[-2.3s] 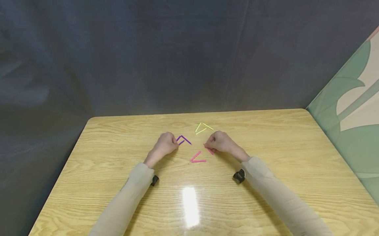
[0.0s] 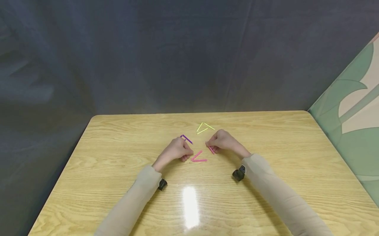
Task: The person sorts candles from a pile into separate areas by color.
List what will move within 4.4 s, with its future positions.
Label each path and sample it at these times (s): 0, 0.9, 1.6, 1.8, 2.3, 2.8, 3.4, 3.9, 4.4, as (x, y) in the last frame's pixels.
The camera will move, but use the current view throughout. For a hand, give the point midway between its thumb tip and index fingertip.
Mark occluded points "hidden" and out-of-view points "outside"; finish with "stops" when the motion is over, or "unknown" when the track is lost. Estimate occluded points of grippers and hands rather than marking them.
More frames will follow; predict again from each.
pink candle: (211, 149) (218, 147) (224, 146) (225, 146) (232, 145) stops
right hand: (213, 146) (219, 144) (225, 142) (227, 142) (232, 141) stops

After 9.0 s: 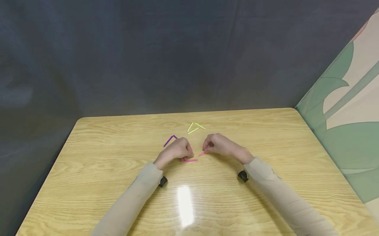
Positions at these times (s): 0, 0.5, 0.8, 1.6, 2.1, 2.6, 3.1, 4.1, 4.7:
pink candle: (204, 153) (203, 154) (203, 154) (203, 155) (202, 148) (210, 143) (218, 140) (224, 141) (223, 141)
left hand: (195, 157) (193, 159) (191, 160) (190, 161) stops
right hand: (209, 151) (209, 152) (209, 152) (208, 152) (209, 147) (215, 142) (223, 139) (228, 140) (230, 142)

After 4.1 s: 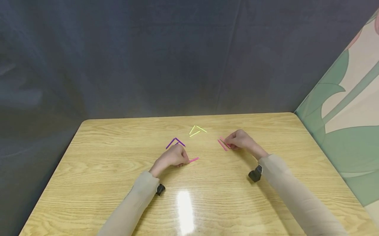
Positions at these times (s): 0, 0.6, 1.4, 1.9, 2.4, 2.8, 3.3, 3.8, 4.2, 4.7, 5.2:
pink candle: (192, 160) (192, 160) (193, 162) (194, 161) (195, 162) (199, 161) (203, 162) (208, 162) stops
left hand: (191, 164) (190, 164) (192, 165) (191, 165) (192, 165) (196, 164) (202, 166) (206, 165) stops
right hand: (229, 143) (231, 145) (231, 144) (231, 143) (231, 142) (231, 142) (227, 141) (221, 147) (218, 154) (215, 160) (214, 162)

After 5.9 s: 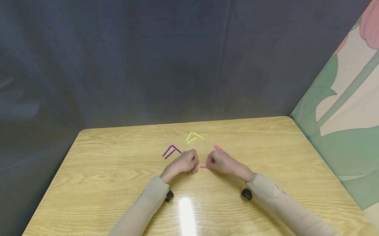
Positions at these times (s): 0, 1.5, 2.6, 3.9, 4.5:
pink candle: (205, 167) (224, 151) (226, 148) stops
right hand: (213, 166) (228, 150) (231, 149) stops

